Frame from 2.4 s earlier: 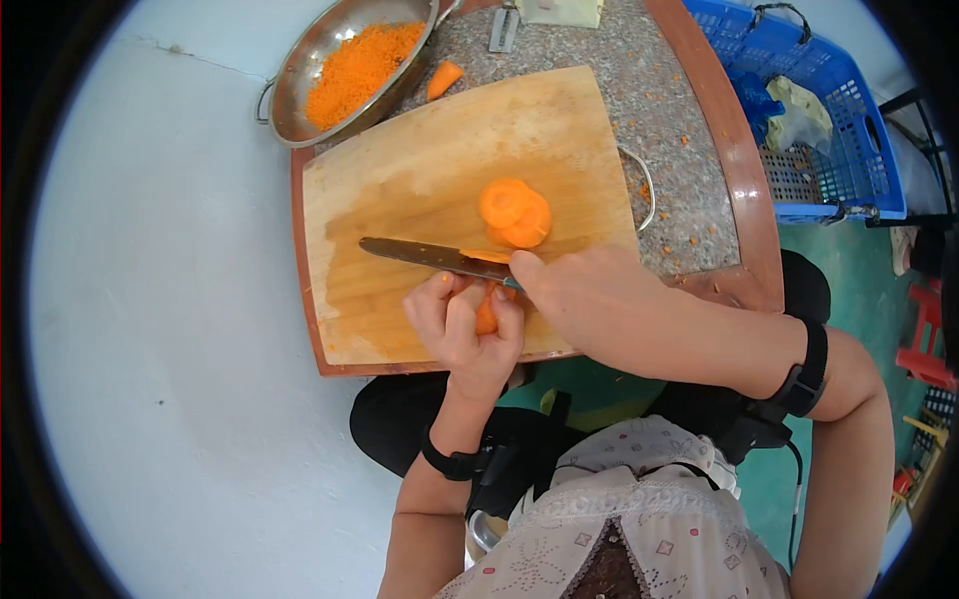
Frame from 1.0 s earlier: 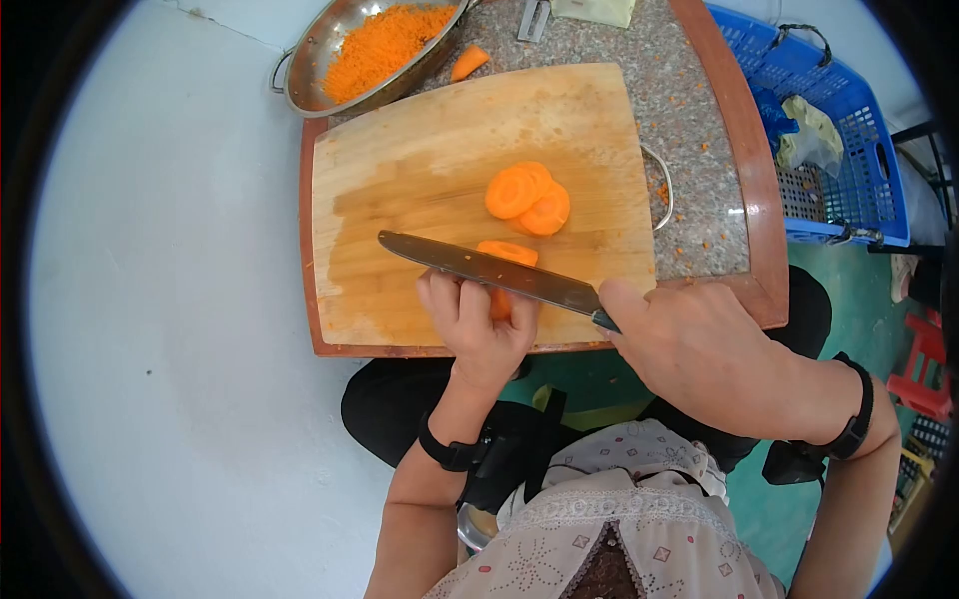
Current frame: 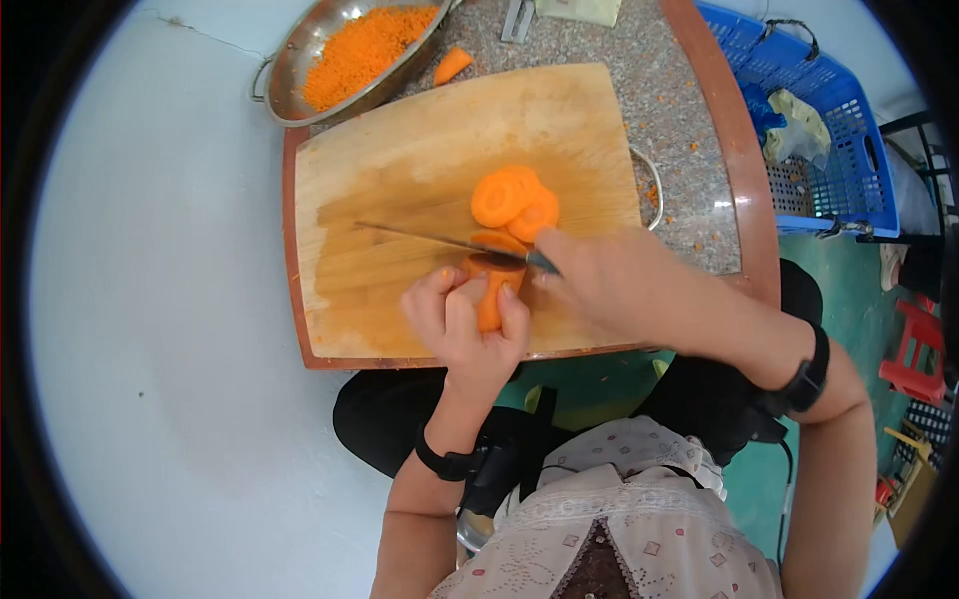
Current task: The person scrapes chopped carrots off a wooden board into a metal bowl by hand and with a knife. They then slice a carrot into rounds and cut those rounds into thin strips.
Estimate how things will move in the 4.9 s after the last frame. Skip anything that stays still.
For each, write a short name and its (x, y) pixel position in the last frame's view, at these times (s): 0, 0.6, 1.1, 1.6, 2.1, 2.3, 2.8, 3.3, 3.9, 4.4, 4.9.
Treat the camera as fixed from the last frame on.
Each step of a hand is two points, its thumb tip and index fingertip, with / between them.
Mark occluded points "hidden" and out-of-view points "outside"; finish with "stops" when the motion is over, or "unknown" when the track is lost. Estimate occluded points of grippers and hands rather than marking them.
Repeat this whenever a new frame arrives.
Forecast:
black kitchen knife: (477, 249) (612, 147) (655, 148) (656, 168) (656, 199) (666, 198) (650, 195) (613, 206) (575, 216) (552, 254) (551, 263)
thick carrot chunk: (494, 294) (495, 280) (305, 172) (306, 171) (304, 188) stops
pile of carrot rounds: (514, 202) (514, 202) (514, 202) (514, 202) (532, 205) (540, 218) (493, 243) (356, 251) stops
left hand: (501, 288)/(484, 278) (511, 300)/(474, 257) (320, 178)/(281, 156) (331, 169)/(278, 150) (550, 214)/(510, 165) (554, 237)/(517, 193) (520, 237)/(493, 198) (356, 236)/(339, 214) (526, 255)/(507, 232) (533, 297)/(537, 268) (545, 289)/(543, 270)
right hand: (554, 283)/(566, 260) (640, 170)/(639, 199) (701, 170)/(686, 197) (682, 191)/(682, 209) (680, 213)/(688, 231) (692, 217)/(698, 235) (674, 224)/(684, 233) (647, 244)/(660, 248) (621, 267)/(636, 260) (628, 325)/(618, 277) (634, 337)/(619, 281)

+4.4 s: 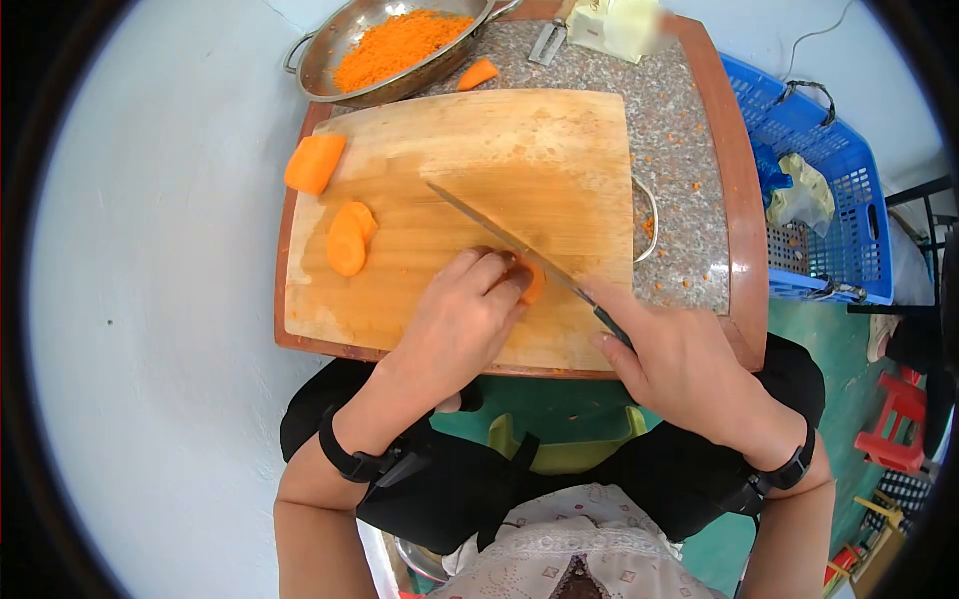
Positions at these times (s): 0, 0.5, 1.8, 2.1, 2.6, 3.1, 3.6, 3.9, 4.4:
black kitchen knife: (539, 261) (538, 272) (545, 279) (521, 265) (540, 281) (520, 261) (540, 279) (544, 282) (541, 259)
right hand: (607, 345)/(602, 293) (611, 359)/(603, 299) (626, 341)/(631, 326) (605, 330)/(605, 309) (626, 345)/(630, 330) (592, 322)/(605, 309) (614, 340)/(632, 328) (620, 342)/(632, 331) (599, 318)/(617, 301)

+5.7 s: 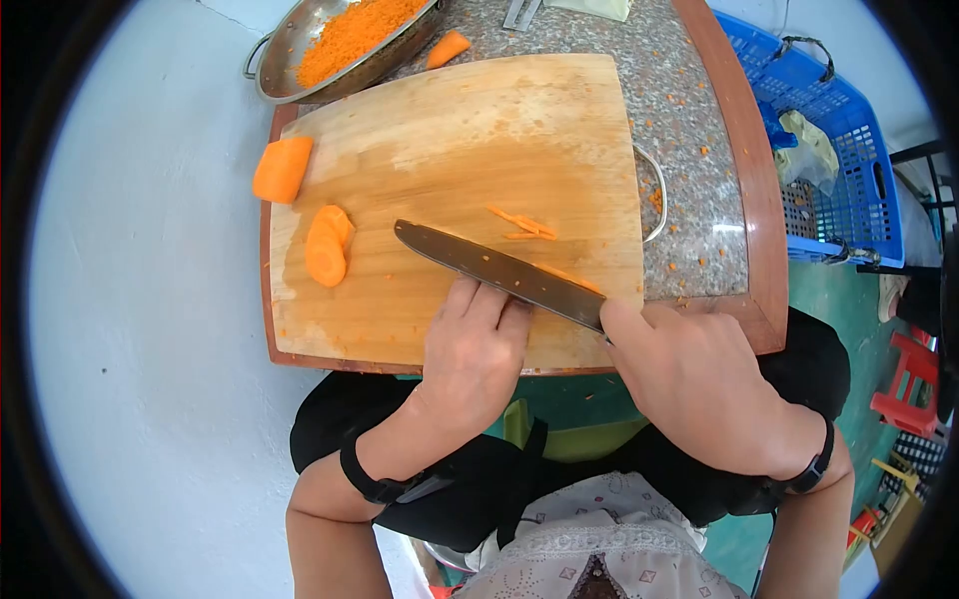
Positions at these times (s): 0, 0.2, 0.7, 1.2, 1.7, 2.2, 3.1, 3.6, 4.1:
black kitchen knife: (536, 286) (554, 296) (495, 273) (531, 284) (547, 298) (530, 238) (527, 231) (538, 300) (489, 261)
right hand: (628, 350)/(638, 340) (648, 362)/(652, 347) (585, 333)/(587, 309) (621, 347)/(629, 332) (641, 360)/(644, 345) (610, 308)/(626, 286) (597, 297)/(616, 280) (638, 361)/(639, 350) (573, 322)/(582, 302)

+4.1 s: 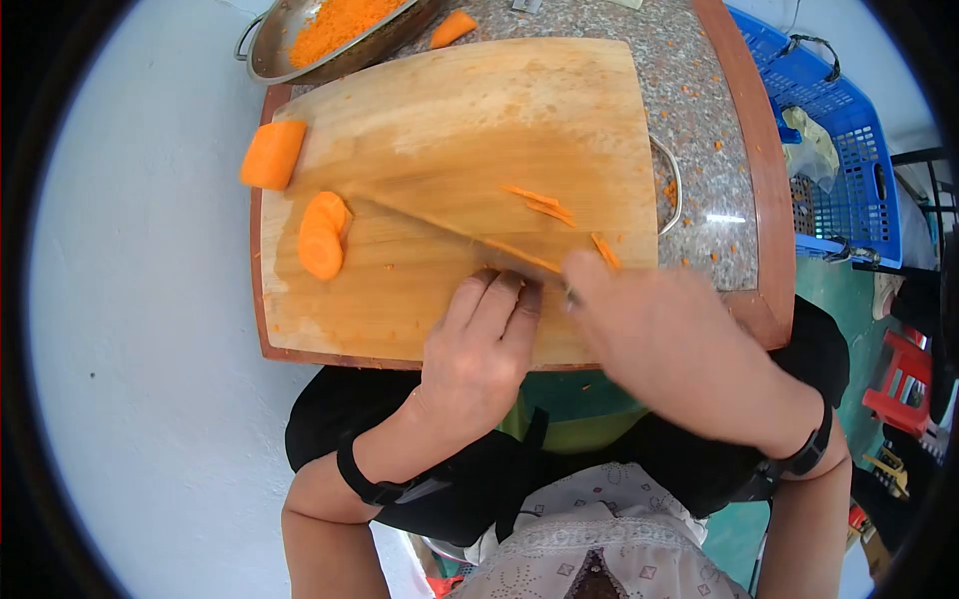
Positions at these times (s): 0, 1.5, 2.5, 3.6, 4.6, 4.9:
black kitchen knife: (502, 253) (519, 205) (548, 298) (541, 248) (514, 255) (527, 291)
left hand: (514, 332)/(527, 283) (521, 294)/(520, 259) (509, 331)/(522, 292) stops
right hand: (590, 319)/(601, 299) (560, 277)/(570, 260) (642, 364)/(660, 351) (633, 317)/(644, 308) (590, 315)/(605, 292) (620, 359)/(632, 338)

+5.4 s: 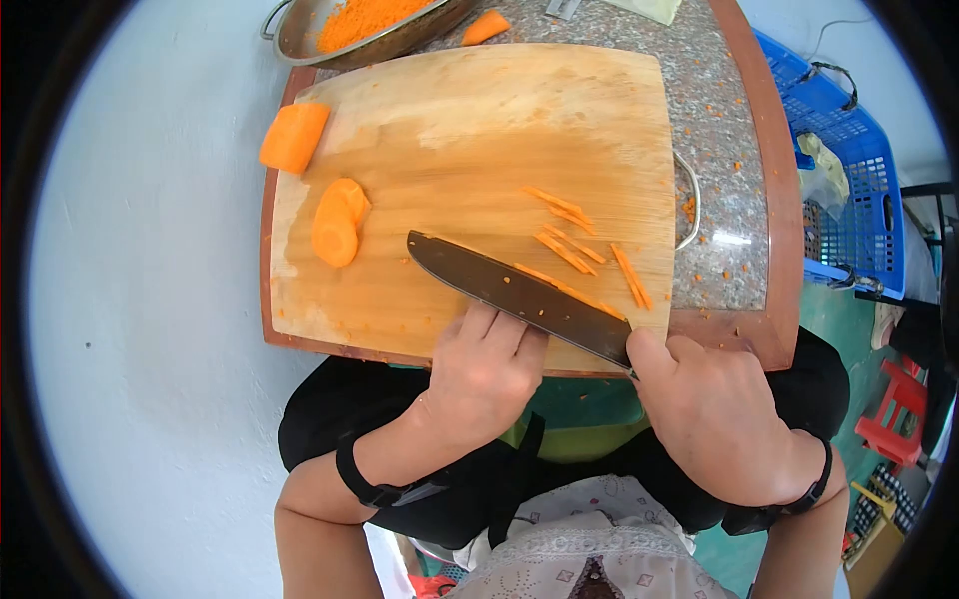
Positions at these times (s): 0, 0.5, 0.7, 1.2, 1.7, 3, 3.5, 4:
black kitchen knife: (557, 313) (548, 266) (549, 307) (527, 302) (544, 308) (655, 222) (654, 223) (739, 174)
left hand: (522, 353)/(535, 316) (513, 343)/(532, 295) (519, 346)/(529, 307) (516, 353)/(531, 310) (516, 347)/(529, 302) (545, 255)/(543, 231) (459, 110)/(599, 149) (542, 169)/(560, 153)
right hand: (657, 377)/(657, 368) (621, 339)/(646, 326) (630, 371)/(650, 361) (629, 366)/(628, 354) (622, 380)/(646, 364) (680, 279)/(663, 281) (699, 275)/(684, 276) (760, 214)/(758, 225)

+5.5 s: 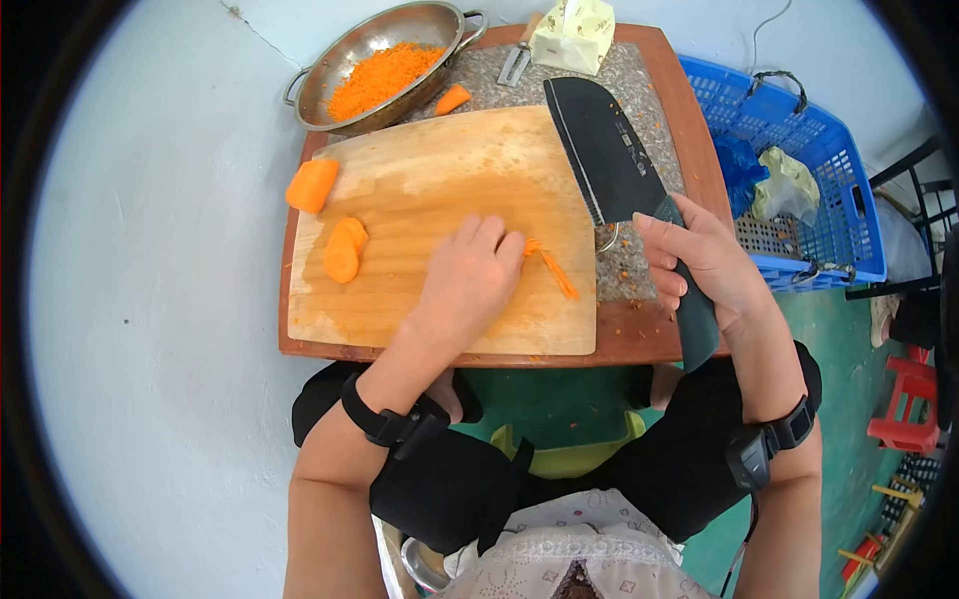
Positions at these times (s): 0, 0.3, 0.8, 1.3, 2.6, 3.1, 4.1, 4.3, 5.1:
black kitchen knife: (623, 184) (600, 205) (588, 215) (543, 230) (494, 249) (499, 245) (562, 197) (567, 199) (590, 193)
bunch of thin carrot strips: (521, 249) (494, 233) (489, 242) (480, 246) (479, 250) (480, 252) (478, 247) (476, 248) hidden
left hand: (508, 260)/(511, 248) (490, 249)/(486, 243) (479, 245)/(473, 233) (465, 272)/(457, 232) (465, 270)/(456, 244) (473, 274)/(471, 238) (475, 261)/(468, 232) (478, 262)/(473, 236) (542, 284)/(540, 277)
right hand: (636, 217)/(647, 225) (608, 250)/(614, 245) (603, 263)/(600, 248) (585, 289)/(592, 266) (539, 315)/(542, 283) (546, 310)/(546, 279) (598, 259)/(600, 222) (602, 259)/(601, 221) (620, 251)/(619, 214)

